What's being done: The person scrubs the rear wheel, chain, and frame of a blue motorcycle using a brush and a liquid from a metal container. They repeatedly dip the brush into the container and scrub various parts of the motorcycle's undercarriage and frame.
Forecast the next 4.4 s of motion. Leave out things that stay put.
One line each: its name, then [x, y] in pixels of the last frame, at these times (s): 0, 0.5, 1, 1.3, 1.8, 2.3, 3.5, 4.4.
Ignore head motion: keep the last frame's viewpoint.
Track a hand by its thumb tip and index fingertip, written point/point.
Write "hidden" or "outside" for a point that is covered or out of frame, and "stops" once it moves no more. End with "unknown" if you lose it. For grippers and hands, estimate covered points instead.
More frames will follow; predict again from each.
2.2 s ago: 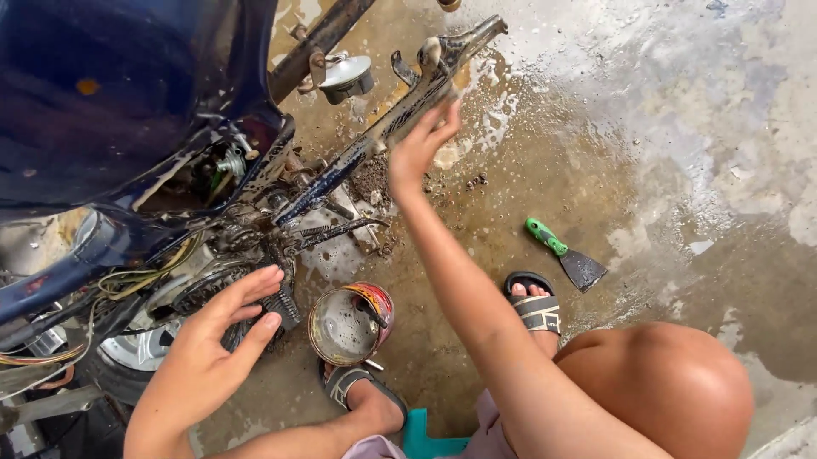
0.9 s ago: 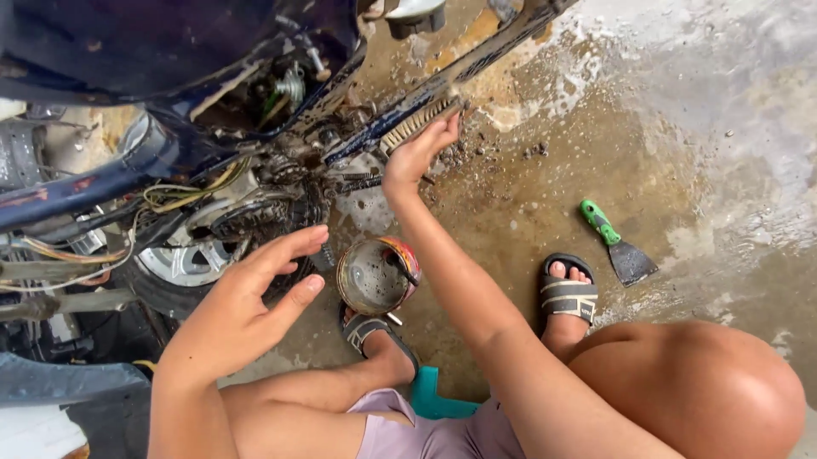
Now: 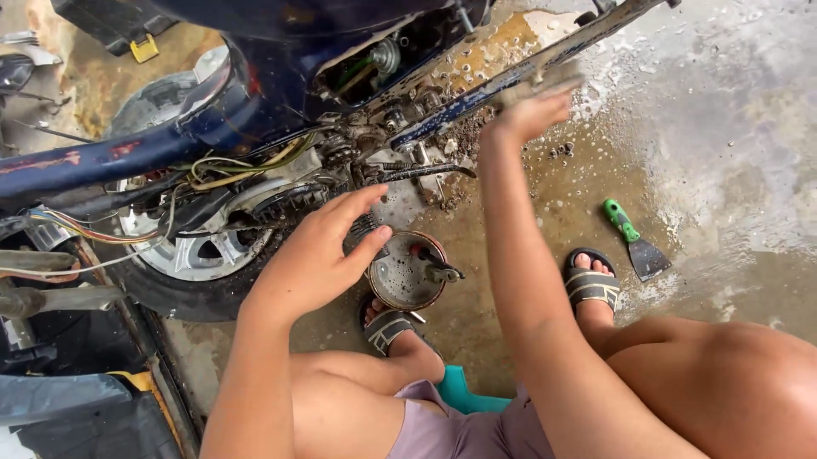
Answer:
wooden scrub brush: [536, 87] [507, 98] [485, 118] [565, 75] [524, 89] [473, 123] [447, 136] [451, 134]
left hand: [385, 232]/[388, 190] [362, 238]/[364, 195] [380, 232]/[382, 188] [367, 236]/[370, 191] [352, 250]/[354, 200] [352, 256]/[353, 203] [355, 258]/[358, 202] [366, 258]/[367, 203]
right hand: [563, 108]/[563, 97] [528, 115]/[537, 106] [516, 121]/[514, 116] [576, 86]/[568, 67] [546, 100]/[549, 98] [499, 128]/[507, 127] [479, 138]/[471, 131] [486, 138]/[487, 128]

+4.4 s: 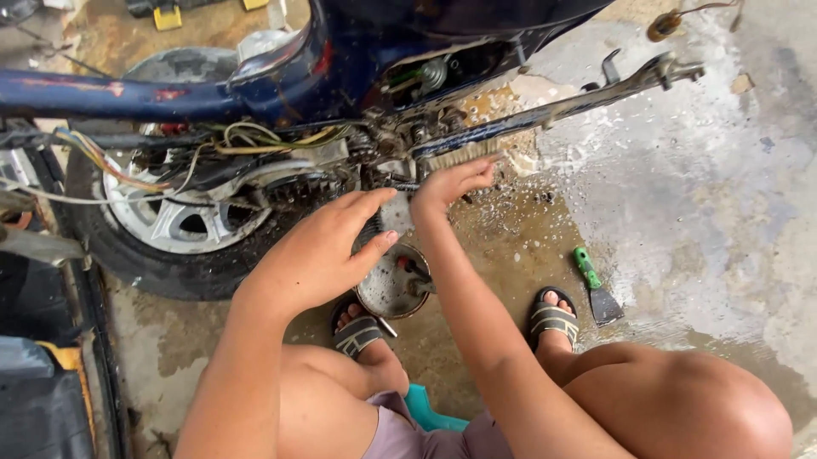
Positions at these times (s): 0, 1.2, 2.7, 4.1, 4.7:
wooden scrub brush: [462, 156] [463, 151] [428, 162] [395, 149] [408, 159]
left hand: [393, 237]/[396, 191] [353, 257]/[352, 213] [369, 278]/[369, 228] [407, 162]/[380, 150] [417, 164]/[404, 159]
right hand: [494, 164]/[494, 157] [438, 157]/[458, 142] [417, 186]/[430, 160] [586, 181]/[578, 155] [579, 195]/[569, 176]

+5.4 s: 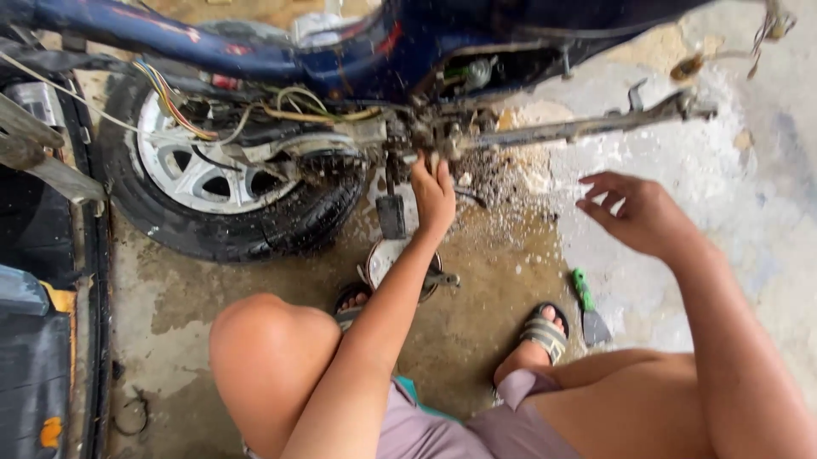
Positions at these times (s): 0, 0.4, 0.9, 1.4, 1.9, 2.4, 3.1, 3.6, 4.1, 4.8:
wooden scrub brush: [433, 158] [447, 148] [436, 157] [440, 155] [456, 176] [445, 154] [443, 153] [458, 181] [446, 157] [490, 149]
left hand: [443, 163]/[430, 156] [456, 157]/[438, 141] [444, 162]/[427, 153] [453, 159]/[432, 147] [435, 153]/[446, 160] [451, 158]/[438, 150] [453, 160]/[435, 149] [440, 163]/[440, 162] [455, 166]/[438, 151] [471, 160]/[502, 142]
right hand: [584, 210]/[579, 190] [577, 209]/[573, 189] [575, 209]/[570, 188] [575, 212]/[570, 192] [572, 217]/[568, 196] [562, 210]/[556, 191] [565, 213]/[560, 195] [562, 211]/[557, 193] [558, 214]/[553, 197] [548, 215]/[546, 196]

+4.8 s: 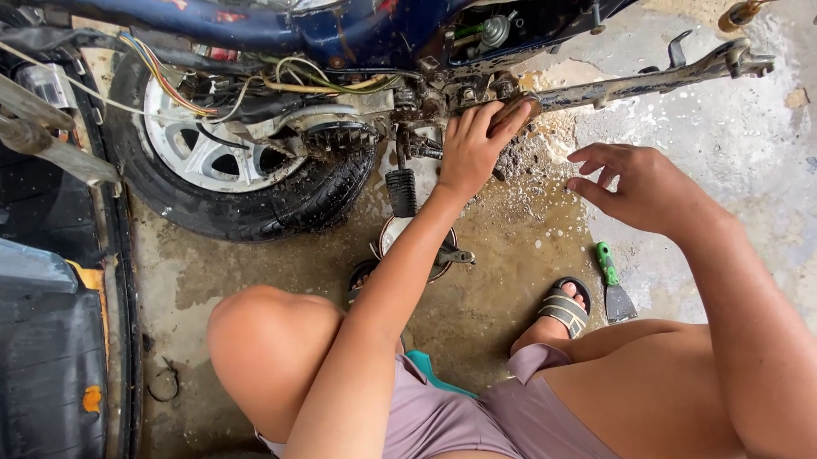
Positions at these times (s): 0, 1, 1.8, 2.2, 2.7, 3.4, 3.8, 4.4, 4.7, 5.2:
wooden scrub brush: [511, 111] [462, 91] [476, 147] [467, 197] [461, 192] [451, 185] [516, 108] [464, 115] [578, 94] [463, 89]
left hand: [490, 124]/[525, 102] [472, 118]/[456, 94] [467, 137]/[464, 127] [468, 214]/[469, 184] [417, 257]/[414, 258] [454, 206]/[453, 178] [488, 109]/[553, 100] [443, 127]/[496, 110] [530, 106]/[597, 99] [476, 118]/[460, 91]
right hand: [575, 183]/[573, 163] [587, 199]/[585, 178] [574, 200]/[569, 176] [535, 197]/[537, 170] [532, 231]/[529, 208] [619, 241]/[612, 218] [642, 227]/[626, 209] [625, 233]/[612, 215] [625, 231]/[609, 212] [613, 237]/[598, 217]

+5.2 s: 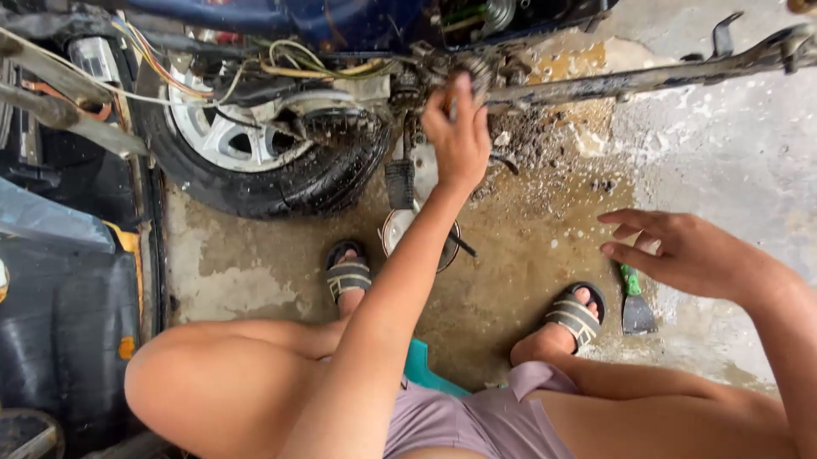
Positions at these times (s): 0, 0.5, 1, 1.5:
wooden scrub brush: [465, 82] [445, 108] [444, 105] [476, 128]
left hand: [479, 113]/[459, 83] [456, 125]/[426, 102] [454, 118]/[422, 90] [452, 121]/[442, 113]

